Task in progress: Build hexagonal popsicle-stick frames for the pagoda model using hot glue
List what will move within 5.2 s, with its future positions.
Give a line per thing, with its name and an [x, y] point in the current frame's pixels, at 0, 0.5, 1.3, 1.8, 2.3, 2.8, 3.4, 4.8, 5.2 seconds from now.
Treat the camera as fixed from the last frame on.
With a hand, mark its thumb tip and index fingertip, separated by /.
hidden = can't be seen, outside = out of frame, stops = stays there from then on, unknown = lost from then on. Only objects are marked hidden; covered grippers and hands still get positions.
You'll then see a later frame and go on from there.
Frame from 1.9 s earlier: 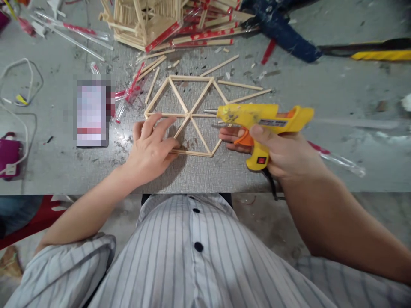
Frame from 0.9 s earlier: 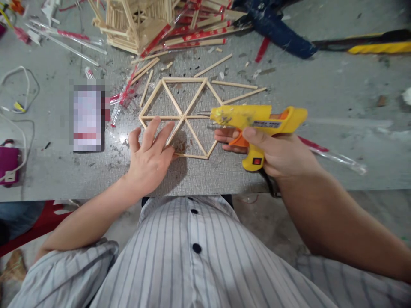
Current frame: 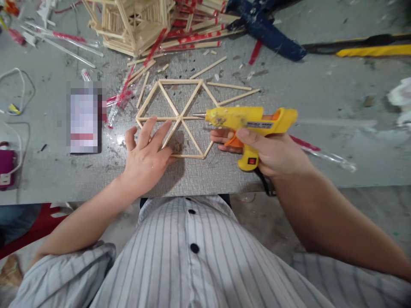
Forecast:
yellow hot glue gun: [251, 124] [251, 124] [251, 122] [282, 130] [263, 157] [263, 157] [270, 155] [253, 150] [259, 112]
left hand: [169, 154]/[170, 154] [172, 158]/[172, 156] [179, 150]/[174, 157] [177, 151]/[173, 156] [176, 150]/[174, 156] [177, 149]/[175, 156] [177, 150]/[175, 158] [166, 157]/[166, 152] [178, 152]/[175, 153]
right hand: [232, 129]/[222, 131] [232, 129]/[223, 128] [232, 128]/[222, 127] [254, 146]/[246, 150] [241, 169]/[263, 175] [239, 169]/[259, 172] [243, 169]/[261, 172] [226, 168]/[228, 160] [254, 118]/[240, 129]

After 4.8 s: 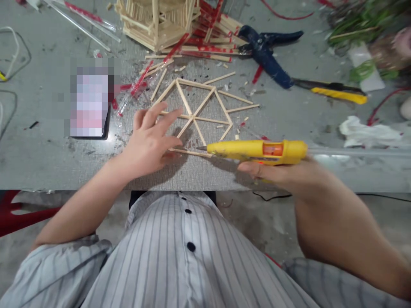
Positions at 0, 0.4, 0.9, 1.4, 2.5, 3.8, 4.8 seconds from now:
yellow hot glue gun: [258, 151] [272, 117] [251, 117] [252, 117] [242, 150] [212, 155] [207, 168]
left hand: [173, 151]/[174, 147] [187, 147]/[182, 149] [187, 146]/[179, 150] [183, 143]/[173, 151] [158, 100]/[150, 113] [160, 106]/[155, 117] [158, 105]/[152, 114]
right hand: [233, 165]/[231, 160] [273, 120]/[249, 131] [246, 115]/[232, 128] [244, 116]/[233, 128] [218, 166]/[231, 161] [195, 165]/[224, 167] [192, 177]/[205, 169]

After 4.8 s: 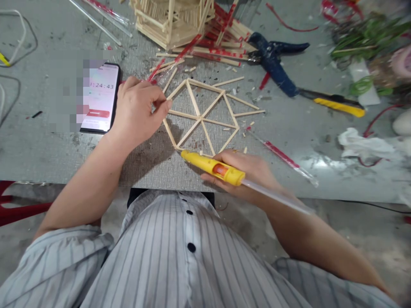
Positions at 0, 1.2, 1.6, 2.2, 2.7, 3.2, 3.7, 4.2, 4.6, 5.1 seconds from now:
yellow hot glue gun: [214, 169] [239, 184] [207, 175] [302, 174] [312, 117] [302, 99] [334, 69] [288, 116] [322, 76] [312, 75]
left hand: [168, 103]/[161, 111] [164, 107]/[158, 110] [165, 106]/[158, 110] [189, 131]/[182, 131] [195, 148]/[193, 150] [172, 147]/[173, 152] [163, 86]/[177, 86] [160, 76]/[149, 79] [164, 79]/[155, 79] [146, 70]/[151, 73]
right hand: [200, 177]/[211, 170] [225, 184]/[233, 185] [199, 177]/[208, 176] [272, 174]/[265, 174] [302, 121]/[273, 129] [299, 99]/[270, 112] [342, 66]/[295, 88] [295, 112]/[264, 132] [320, 77]/[291, 91] [317, 75]/[280, 89]

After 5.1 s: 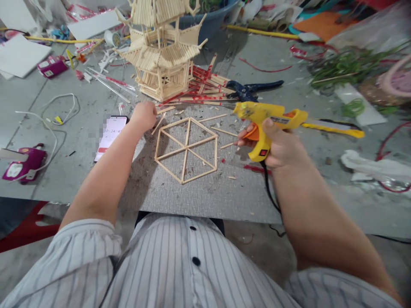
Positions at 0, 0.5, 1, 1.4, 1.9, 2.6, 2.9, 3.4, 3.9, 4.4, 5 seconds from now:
yellow hot glue gun: [267, 119] [266, 120] [267, 121] [266, 122] [265, 123] [262, 125] [262, 125] [262, 125] [261, 148] [232, 197] [230, 195]
short wooden stick: [157, 124] [166, 133] [175, 143] [181, 150] [185, 163] [185, 166] [184, 166] [185, 165] [185, 165] [186, 165] [189, 163]
left hand: [150, 117]/[155, 116] [161, 115]/[160, 116] [166, 106]/[163, 102] [183, 143]/[183, 142] [188, 150]/[184, 156] [186, 155]/[182, 164] [184, 156]/[180, 162] [184, 156]/[179, 162] [184, 156]/[181, 164] [183, 156]/[181, 166] [186, 154]/[186, 164]
right hand: [264, 122]/[251, 126] [262, 119]/[249, 129] [266, 122]/[250, 129] [264, 124]/[248, 131] [265, 126]/[248, 133] [261, 127]/[246, 134] [260, 127]/[246, 134] [259, 129]/[244, 136] [240, 163]/[240, 156] [220, 207]/[225, 198] [218, 207]/[215, 194]

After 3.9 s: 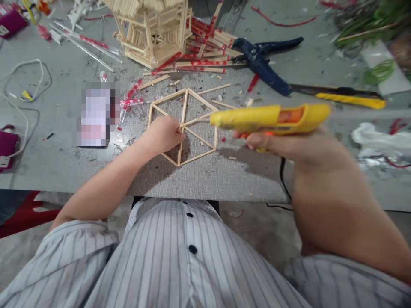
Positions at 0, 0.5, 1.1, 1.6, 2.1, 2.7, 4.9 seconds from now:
yellow hot glue gun: [271, 120] [230, 178] [228, 176] [224, 184] [270, 149] [253, 119] [219, 186]
left hand: [178, 137]/[175, 145] [177, 136]/[174, 148] [181, 134]/[180, 145] [179, 130]/[181, 135] [180, 132]/[179, 140] [193, 140]/[179, 143] [184, 139]/[177, 147]
right hand: [244, 139]/[242, 133] [217, 189]/[222, 180] [215, 190]/[211, 176] [212, 194]/[212, 181] [244, 165]/[244, 154] [257, 115]/[239, 132] [218, 182]/[220, 183]

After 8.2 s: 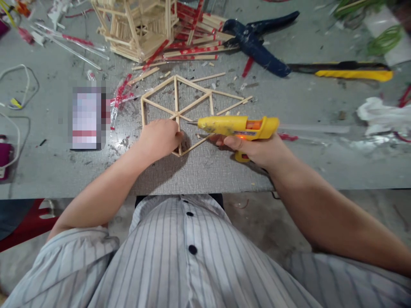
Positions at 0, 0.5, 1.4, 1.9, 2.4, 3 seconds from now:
yellow hot glue gun: [243, 130] [251, 123] [220, 104] [217, 104] [217, 108] [220, 111]
left hand: [177, 134]/[172, 142] [183, 144]/[171, 149] [177, 139]/[172, 147] stops

